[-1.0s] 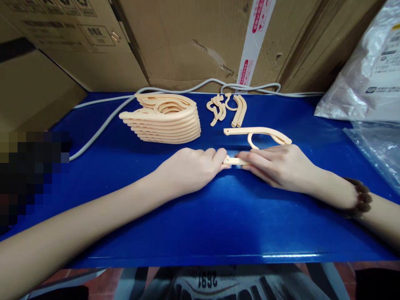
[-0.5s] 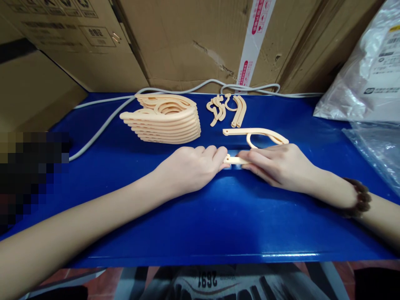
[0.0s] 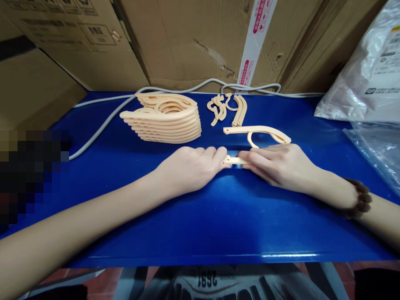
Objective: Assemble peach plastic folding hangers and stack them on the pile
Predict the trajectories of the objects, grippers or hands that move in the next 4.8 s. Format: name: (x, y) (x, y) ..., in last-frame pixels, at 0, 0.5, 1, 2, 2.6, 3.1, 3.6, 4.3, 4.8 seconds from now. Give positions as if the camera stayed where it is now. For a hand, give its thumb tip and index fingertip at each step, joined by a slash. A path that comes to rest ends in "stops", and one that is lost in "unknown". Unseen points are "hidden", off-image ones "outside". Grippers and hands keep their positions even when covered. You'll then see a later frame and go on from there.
peach plastic folding hanger body: (266, 146) (261, 149) (262, 148) (263, 146) (262, 149) (261, 149) (256, 144) (257, 153) (261, 160)
left hand: (226, 161)/(213, 163) (225, 161)/(211, 165) (228, 162)/(212, 164) (228, 170)/(217, 164) (229, 172)/(215, 172) (226, 162)/(215, 163) (224, 157)/(213, 158) (227, 168)/(216, 169) (213, 184)/(213, 184)
right hand: (247, 165)/(240, 158) (247, 167)/(235, 159) (247, 167)/(235, 157) (246, 164)/(236, 155) (246, 172)/(234, 163) (246, 167)/(246, 159) (256, 150)/(252, 143) (255, 147)/(253, 147) (254, 146)/(253, 144)

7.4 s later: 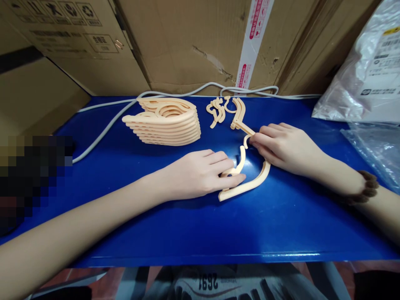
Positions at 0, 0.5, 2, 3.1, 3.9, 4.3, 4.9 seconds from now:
peach plastic folding hanger body: (259, 163) (258, 161) (253, 159) (253, 159) (244, 159) (240, 161) (229, 159)
small peach plastic hanger extension arm: (236, 170) (231, 164) (236, 162) hidden (229, 147) (234, 146) (237, 149)
left hand: (229, 176)/(240, 177) (220, 167)/(237, 169) (231, 175)/(234, 169) (228, 171)/(240, 167) (223, 163)/(236, 158) (222, 161)/(231, 156) (229, 164)/(230, 153)
right hand: (254, 145)/(252, 144) (254, 146)/(253, 145) (251, 145)/(251, 143) (251, 146)/(251, 144) (252, 152)/(247, 153) (250, 160)/(248, 162) (246, 178)/(231, 174)

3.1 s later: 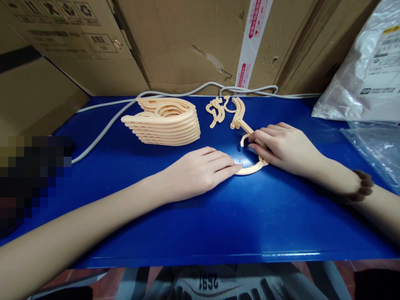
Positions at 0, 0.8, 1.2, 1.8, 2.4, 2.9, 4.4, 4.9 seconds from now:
peach plastic folding hanger body: (252, 158) (244, 159) (240, 160) (229, 158) (224, 152) stops
small peach plastic hanger extension arm: hidden (229, 147) (234, 145) (237, 148) (230, 141) stops
small peach plastic hanger extension arm: (220, 111) (220, 111) (220, 111) (220, 111) (220, 111) (220, 111) (220, 110) (259, 135)
left hand: (227, 171)/(240, 167) (223, 163)/(236, 158) (222, 161)/(231, 155) (228, 163)/(229, 152) (226, 158)/(224, 147) (227, 159)/(227, 147) (228, 162)/(230, 155) (228, 163)/(230, 154)
right hand: (250, 146)/(251, 143) (252, 152)/(247, 153) (250, 160)/(248, 162) (246, 178)/(231, 174) (246, 163)/(241, 160) (247, 155)/(242, 149) (214, 124)/(215, 98) (256, 130)/(252, 112)

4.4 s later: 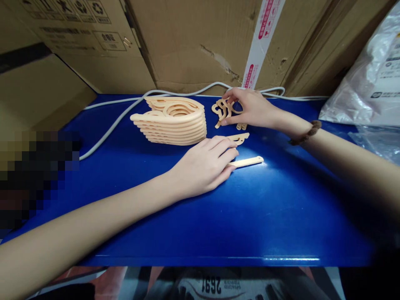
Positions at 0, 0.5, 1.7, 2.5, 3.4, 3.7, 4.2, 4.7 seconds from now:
small peach plastic hanger extension arm: (227, 111) (269, 138) (267, 148) (275, 145) (271, 156) (273, 159) (272, 152) (272, 155)
left hand: (236, 164)/(236, 157) (236, 165)/(237, 156) (236, 166)/(235, 163) (233, 165)/(235, 164) (235, 166)/(236, 165) (239, 172)/(235, 166) (239, 169)/(236, 165) (239, 168)/(241, 159)
right hand: (221, 125)/(222, 99) (264, 132)/(261, 114) (262, 152)/(254, 156) (272, 144)/(263, 148) (257, 163)/(254, 162) (259, 166)/(255, 166) (266, 152)/(263, 160) (258, 160)/(260, 161)

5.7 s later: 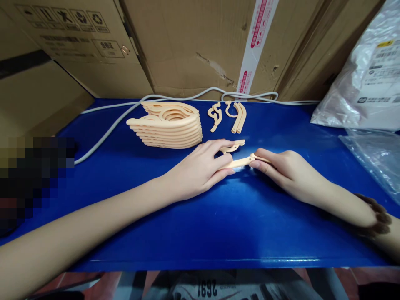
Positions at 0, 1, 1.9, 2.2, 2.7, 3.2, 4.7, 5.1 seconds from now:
left hand: (234, 170)/(230, 170) (233, 169)/(238, 164) (236, 171)/(230, 173) (234, 171)/(230, 172) (236, 170)/(235, 175) (236, 171)/(232, 174) stops
right hand: (251, 161)/(262, 171) (252, 161)/(264, 174) (253, 169)/(265, 175) (252, 168)/(265, 175) (253, 160)/(261, 174) (255, 165)/(265, 174) stops

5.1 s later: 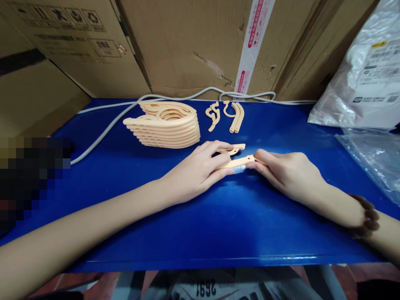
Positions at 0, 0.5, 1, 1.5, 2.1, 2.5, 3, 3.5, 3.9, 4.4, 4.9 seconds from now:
left hand: (232, 169)/(229, 173) (232, 169)/(228, 174) (233, 169)/(227, 174) (232, 168)/(227, 173) (231, 168)/(233, 166) (232, 167)/(235, 165) (231, 167)/(234, 166) (232, 170)/(233, 170) (232, 168)/(229, 173) (232, 171)/(231, 171) (232, 172)/(229, 175)

